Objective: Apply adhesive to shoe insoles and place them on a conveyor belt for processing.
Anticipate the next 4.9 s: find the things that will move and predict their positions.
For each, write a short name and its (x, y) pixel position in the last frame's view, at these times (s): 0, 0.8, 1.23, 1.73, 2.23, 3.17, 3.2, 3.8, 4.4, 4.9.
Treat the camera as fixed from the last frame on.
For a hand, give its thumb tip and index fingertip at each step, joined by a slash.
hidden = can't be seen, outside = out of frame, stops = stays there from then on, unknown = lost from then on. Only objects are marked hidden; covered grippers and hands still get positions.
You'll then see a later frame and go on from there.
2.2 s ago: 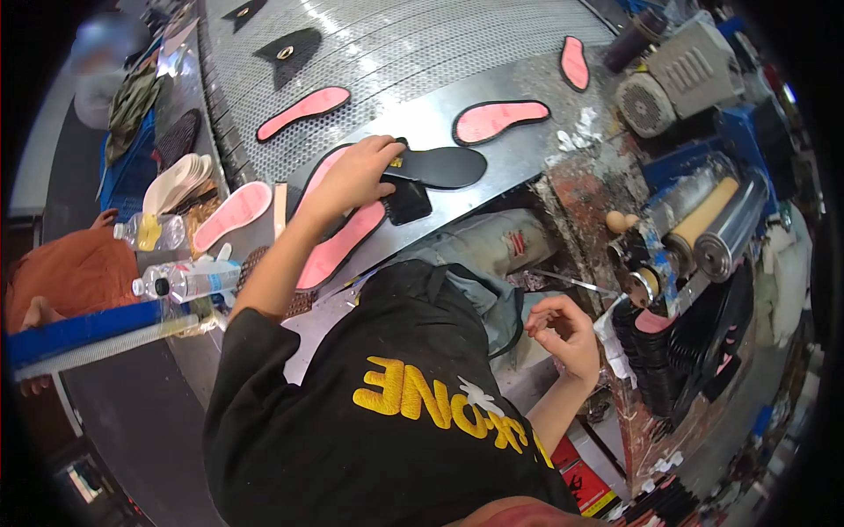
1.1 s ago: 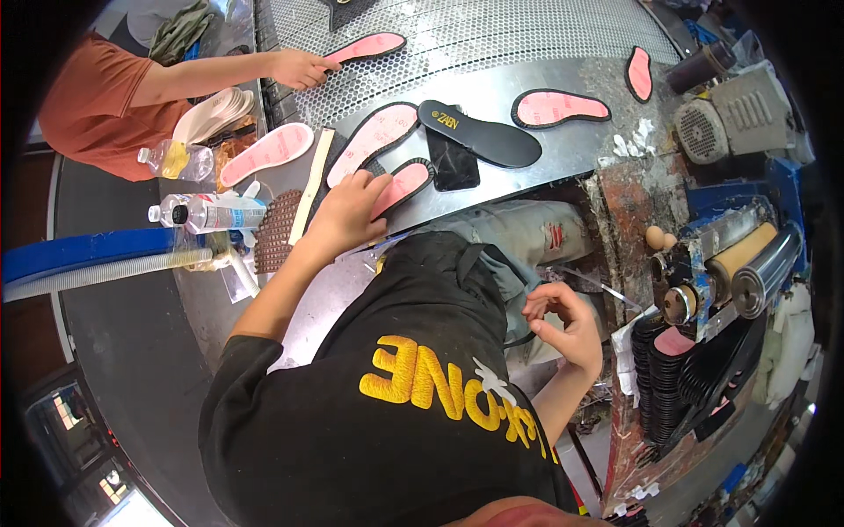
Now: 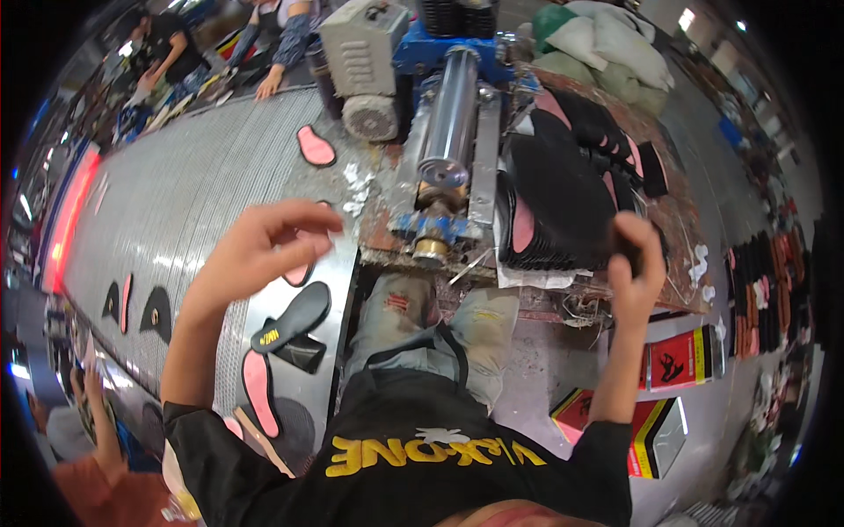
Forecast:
pink and black insole: (564, 191) (424, 115) (348, 149) (270, 223) (190, 329) (151, 311) stops
left hand: (327, 247)/(340, 221) (392, 155)/(406, 100) (324, 203)/(344, 167) (270, 234)/(279, 221) (187, 327)/(193, 319) (427, 326)/(414, 341) (429, 328)/(415, 345) (428, 308)/(417, 324) (362, 322)/(354, 308) (286, 348)/(282, 315)
right hand: (602, 257)/(615, 225) (509, 156)/(511, 127) (561, 217)/(567, 189) (500, 302)/(503, 283) (464, 328)/(456, 311) (455, 313)/(460, 314) (456, 312)/(461, 312) (453, 302)/(453, 301) stops

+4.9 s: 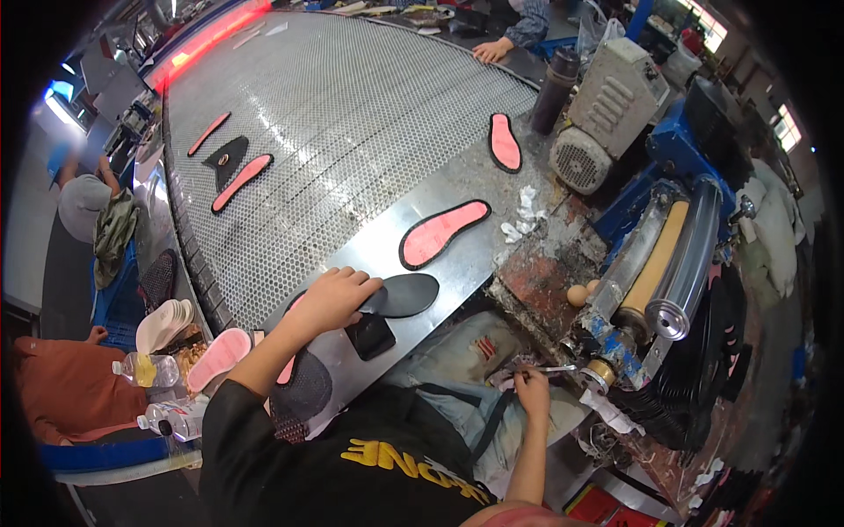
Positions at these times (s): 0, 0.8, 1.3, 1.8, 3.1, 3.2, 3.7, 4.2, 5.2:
pink and black insole: (382, 295) (479, 366) (501, 377) (506, 368) (726, 351) (718, 334) (695, 243) (520, 206) (337, 216)
left hand: (357, 314)/(378, 282) (473, 390)/(487, 374) (490, 391)/(505, 379) (476, 396)/(494, 383) (623, 232)/(649, 197) (633, 239)/(663, 201) (603, 217)/(646, 179) (480, 250)/(506, 211) (354, 233)/(364, 222)
right hand: (518, 375)/(520, 372) (515, 391)/(494, 384) (510, 419)/(489, 395) (528, 401)/(470, 397) (718, 397)/(742, 382) (714, 374)/(737, 358) (704, 328)/(724, 302) (552, 458)/(550, 434) (540, 388)/(536, 390)

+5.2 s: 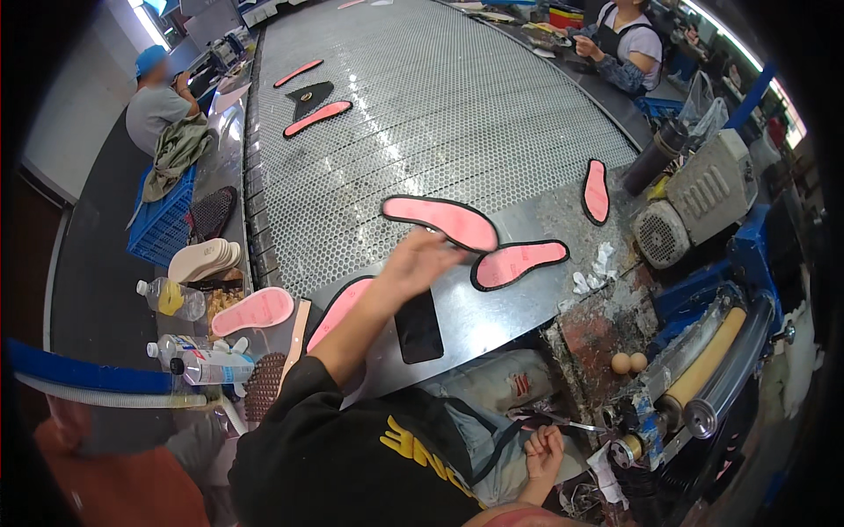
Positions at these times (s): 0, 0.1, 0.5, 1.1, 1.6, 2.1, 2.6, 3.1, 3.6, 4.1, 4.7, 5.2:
pink and black insole: (440, 220) (411, 197) (315, 200) (320, 200) (447, 278) stops
left hand: (436, 236)/(448, 228) (398, 212)/(409, 209) (325, 201)/(332, 200) (317, 203)/(326, 202) (449, 195)/(454, 185) (534, 330)/(521, 322) (522, 332)/(517, 325) (522, 341)/(518, 332) (524, 346)/(519, 334) (524, 344)/(519, 335) (533, 332)/(520, 327) (535, 330)/(519, 327)
right hand: (555, 435)/(549, 436) (551, 433)/(547, 434) (548, 432)/(546, 430) (544, 433)/(541, 430) (535, 432)/(532, 429) (531, 450)/(529, 448) (535, 444)/(533, 440) (537, 449)/(534, 447) stops

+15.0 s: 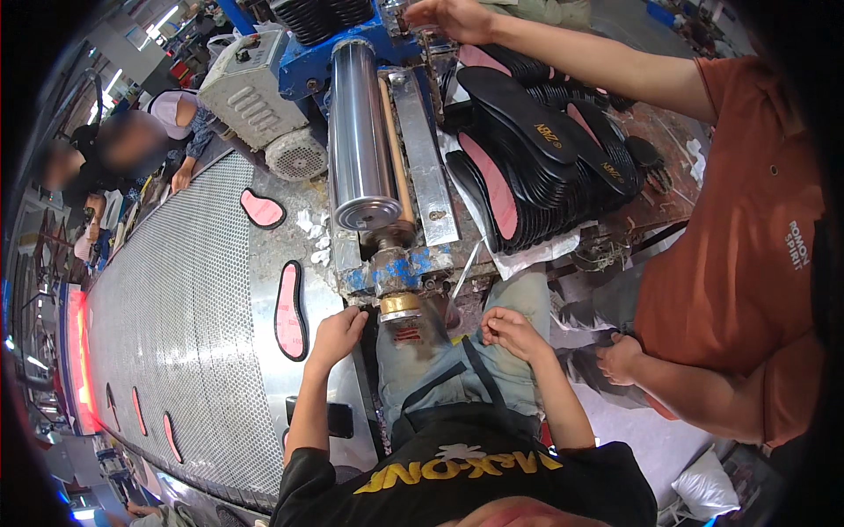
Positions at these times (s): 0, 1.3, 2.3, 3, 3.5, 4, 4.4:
left hand: (365, 314)/(357, 324) (360, 317)/(356, 324) (357, 327)/(354, 326) (349, 328)/(350, 332) (359, 335)/(354, 331) (369, 323)/(361, 330) (370, 325)/(360, 331)

